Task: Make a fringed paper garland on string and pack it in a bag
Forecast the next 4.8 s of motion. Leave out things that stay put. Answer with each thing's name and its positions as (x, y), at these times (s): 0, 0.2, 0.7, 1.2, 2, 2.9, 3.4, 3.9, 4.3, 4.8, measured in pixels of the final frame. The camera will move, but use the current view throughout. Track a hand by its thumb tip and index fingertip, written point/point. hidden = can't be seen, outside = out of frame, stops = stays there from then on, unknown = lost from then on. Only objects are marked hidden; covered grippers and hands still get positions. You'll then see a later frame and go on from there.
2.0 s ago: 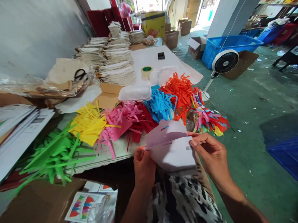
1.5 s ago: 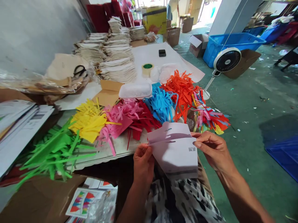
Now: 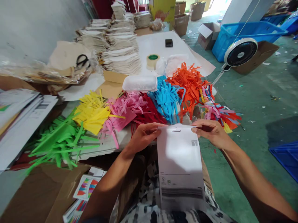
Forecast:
white printed packaging envelope: (180, 166) (180, 171) (185, 173) (185, 174) (191, 173) (190, 174) stops
left hand: (164, 134)/(166, 129) (160, 139)/(165, 138) (172, 145)/(166, 131) (165, 139)/(166, 134) (190, 157)/(182, 141) (186, 146)/(181, 144) (182, 140)/(178, 139) (192, 157)/(185, 145) (186, 148)/(181, 141) (185, 148)/(182, 144)
right hand: (192, 131)/(189, 128) (193, 134)/(189, 137) (195, 142)/(191, 131) (200, 140)/(197, 135) (190, 148)/(187, 142) (192, 149)/(189, 143) (190, 150)/(181, 135) (191, 147)/(182, 137) (193, 151)/(181, 134) (192, 148)/(180, 138)

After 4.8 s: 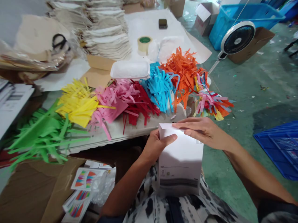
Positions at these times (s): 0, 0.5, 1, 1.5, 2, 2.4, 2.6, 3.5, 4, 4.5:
left hand: (178, 136)/(175, 133) (177, 132)/(174, 127) (169, 130)/(172, 129) (163, 137)/(170, 131) (182, 150)/(177, 134) (180, 151)/(176, 136) (179, 149)/(176, 135) (172, 129)/(172, 132) (170, 129)/(167, 132) (170, 128)/(167, 130)
right hand: (185, 135)/(173, 126) (188, 131)/(172, 127) (186, 135)/(172, 127) (185, 136)/(172, 128) (185, 135)/(173, 128) (184, 134)/(173, 127) (183, 134)/(173, 126) (182, 133)/(175, 126) (188, 130)/(187, 135) (185, 130)/(184, 132)

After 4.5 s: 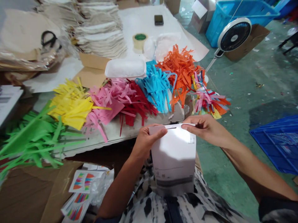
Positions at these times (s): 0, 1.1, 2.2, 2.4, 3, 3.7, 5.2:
white printed packaging envelope: (174, 159) (174, 161) (127, 139) (122, 136) (90, 129) (84, 133) (123, 116)
brown glossy paper sheet: (91, 70) (91, 70) (91, 70) (91, 70) (75, 67) (25, 35) (126, 87)
left hand: (167, 129)/(164, 130) (163, 129)/(167, 126) (110, 119)/(122, 121) (104, 119)/(118, 122) (66, 117)/(87, 114) (2, 82)/(37, 66) (102, 80)/(106, 84)
right hand: (182, 130)/(182, 132) (183, 130)/(183, 133) (121, 70)/(129, 75) (107, 62)/(113, 66) (90, 46)/(94, 50) (86, 16)/(114, 43) (120, 68)/(121, 71)

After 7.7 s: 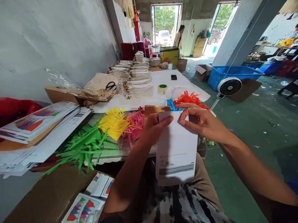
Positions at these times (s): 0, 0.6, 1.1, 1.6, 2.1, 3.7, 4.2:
white printed packaging envelope: (176, 147) (178, 149) (183, 155) (189, 137) (192, 150) (211, 136) (203, 161)
left hand: (177, 117)/(173, 121) (175, 118)/(171, 123) (178, 127)/(173, 126) (160, 126)/(149, 109) (182, 151)/(178, 150) (208, 168)/(211, 155) (179, 126)/(186, 132)
right hand: (179, 122)/(180, 123) (176, 124)/(178, 106) (177, 126)/(192, 99) (199, 144)/(201, 144) (232, 147)/(253, 107) unknown

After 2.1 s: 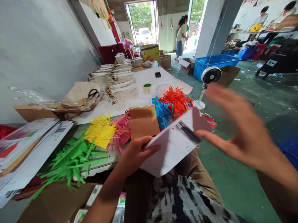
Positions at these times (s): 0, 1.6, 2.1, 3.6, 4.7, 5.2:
white printed packaging envelope: (172, 144) (189, 127) (183, 151) (182, 169) (181, 172) (190, 162)
left hand: (162, 146)/(161, 146) (188, 157)/(190, 145) (153, 124)/(166, 128) (176, 150)/(177, 144) (177, 155)/(180, 155) (184, 165)/(181, 147)

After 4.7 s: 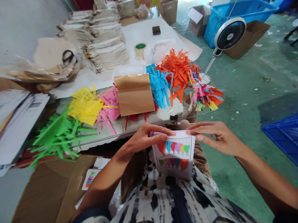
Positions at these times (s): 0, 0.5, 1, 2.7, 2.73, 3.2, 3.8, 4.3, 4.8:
white printed packaging envelope: (174, 154) (185, 145) (187, 146) (169, 143) (170, 144) (170, 145) (169, 141) stops
left hand: (171, 136)/(175, 135) (178, 150)/(176, 128) (177, 149)/(177, 136) unknown
right hand: (196, 137)/(186, 135) (201, 149)/(194, 140) (202, 149)/(196, 144) (176, 112)/(171, 112) (176, 112)/(171, 112) (177, 111)/(173, 115) (180, 114)/(173, 117) (179, 118)/(174, 118) (180, 117)/(173, 116)

